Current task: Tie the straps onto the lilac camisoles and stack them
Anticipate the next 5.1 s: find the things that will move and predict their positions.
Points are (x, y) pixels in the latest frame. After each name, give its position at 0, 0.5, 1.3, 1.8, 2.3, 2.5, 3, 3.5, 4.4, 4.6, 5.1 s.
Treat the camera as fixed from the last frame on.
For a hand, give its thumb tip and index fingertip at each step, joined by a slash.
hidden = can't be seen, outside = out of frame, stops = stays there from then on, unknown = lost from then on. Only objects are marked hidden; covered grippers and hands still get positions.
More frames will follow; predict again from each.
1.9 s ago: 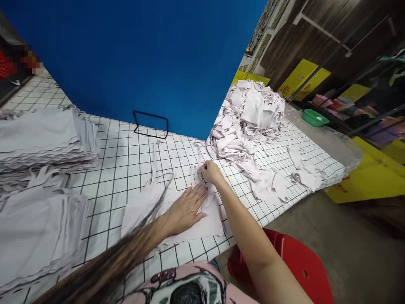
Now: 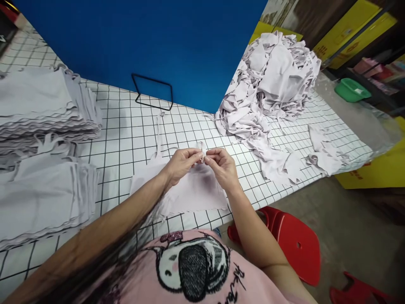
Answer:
flat lilac camisole bundle: (181, 190) (179, 192) (180, 194) (180, 195) (180, 195) (180, 195) (180, 189) (183, 189) (158, 203) (173, 198) (172, 198)
left hand: (208, 152)/(206, 158) (204, 161)/(203, 167) (198, 177)/(194, 178) (195, 178)/(194, 179) (198, 176)/(194, 181) (199, 176)/(195, 180) (198, 178)/(195, 172) (207, 184)/(209, 169) unknown
right hand: (206, 157)/(209, 153) (205, 159)/(204, 157) (197, 173)/(196, 174) (196, 175)/(196, 177) (200, 173)/(199, 176) (203, 171)/(204, 178) (205, 137)/(207, 137) (207, 145)/(208, 142) (168, 196)/(157, 192) (177, 186)/(177, 184) (163, 179)/(178, 179)

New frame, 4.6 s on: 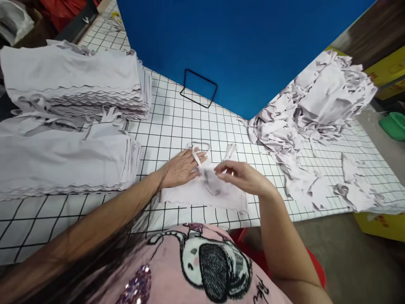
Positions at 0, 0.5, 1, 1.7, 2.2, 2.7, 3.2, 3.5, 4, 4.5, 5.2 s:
left hand: (200, 173)/(208, 159) (202, 172)/(205, 153) (202, 171)/(205, 148) (205, 150)/(205, 154) (204, 150)/(206, 153) (202, 147)/(202, 150) (198, 144)/(198, 146) (199, 145)/(197, 149) (208, 166)/(204, 177) (213, 164)/(209, 172) (220, 156)/(215, 159)
right hand: (217, 179)/(213, 177) (200, 170)/(212, 173) (225, 197)/(237, 201) (199, 160)/(198, 166) (195, 162)/(200, 165) (202, 161)/(203, 163) (204, 173)/(206, 180) (210, 179)/(221, 181) (214, 189)/(224, 193) (213, 200)/(212, 204) (209, 174)/(205, 172)

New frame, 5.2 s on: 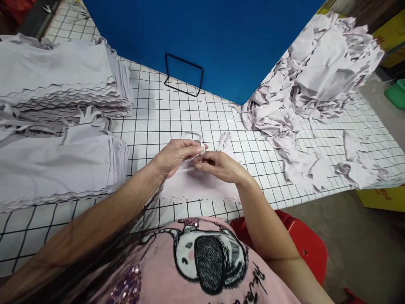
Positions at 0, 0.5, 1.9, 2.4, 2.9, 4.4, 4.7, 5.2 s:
left hand: (207, 148)/(204, 151) (201, 138)/(198, 143) (188, 150)/(190, 158) (183, 154)/(184, 159) (183, 154)/(184, 159) (185, 164)/(178, 166) stops
right hand: (198, 168)/(195, 166) (198, 150)/(202, 148) (188, 152)/(186, 147) (188, 151)/(185, 152) (187, 152)/(185, 153) (184, 158)/(185, 161) stops

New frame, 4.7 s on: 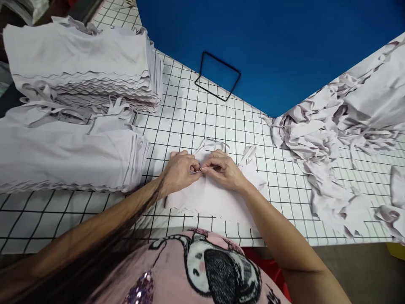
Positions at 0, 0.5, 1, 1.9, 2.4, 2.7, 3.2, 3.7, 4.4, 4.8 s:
left hand: (200, 172)/(196, 174) (201, 172)/(195, 175) (201, 172)/(195, 175) (200, 173)/(196, 175) (200, 173)/(196, 175) (200, 173)/(195, 175) (200, 170)/(197, 174) (201, 171)/(204, 174) stops
right hand: (203, 169)/(204, 172) (203, 169)/(203, 171) (203, 169)/(203, 171) (204, 170)/(205, 172) (203, 169)/(204, 172) (203, 169)/(204, 172) (206, 166)/(205, 168) (212, 171)/(211, 173) stops

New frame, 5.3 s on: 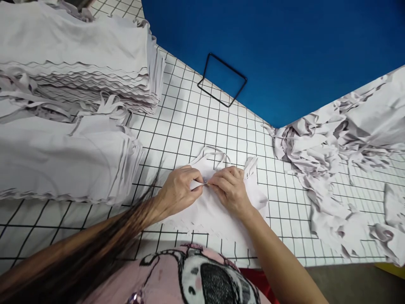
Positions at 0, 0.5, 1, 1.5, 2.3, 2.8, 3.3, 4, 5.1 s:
flat lilac camisole bundle: (211, 207) (209, 208) (210, 208) (227, 215) (237, 222) (236, 224) (233, 224) (239, 242) hidden
left hand: (198, 184)/(201, 186) (200, 184)/(202, 187) (197, 185)/(201, 189) (200, 181)/(204, 179) (200, 188)/(192, 191) (203, 184)/(204, 187) (198, 190)/(202, 194) (176, 187)/(168, 180) (166, 207)/(159, 209)
right hand: (211, 182)/(208, 183) (215, 184)/(207, 186) (216, 181)/(207, 184) (225, 167)/(221, 170) (213, 130)/(210, 129) (202, 164)/(218, 174) (206, 136)/(209, 145) (270, 191)/(271, 204) (308, 251)/(307, 233)

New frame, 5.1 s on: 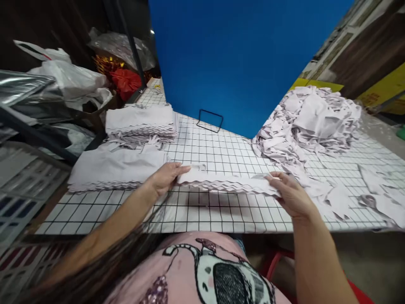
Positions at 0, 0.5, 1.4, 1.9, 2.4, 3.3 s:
flat lilac camisole bundle: (227, 181) (102, 91) (89, 165) (113, 159) (151, 156) (151, 156)
crumpled lilac camisole: hidden hidden hidden hidden (286, 156) (239, 174)
left hand: (194, 168)/(190, 173) (31, 70)/(55, 79) (78, 166)/(73, 159) unknown
right hand: (264, 177)/(267, 175) (174, 97)/(174, 95) (151, 171)/(158, 170) (143, 164)/(152, 153) (269, 155)/(273, 153) (275, 190)/(270, 187)

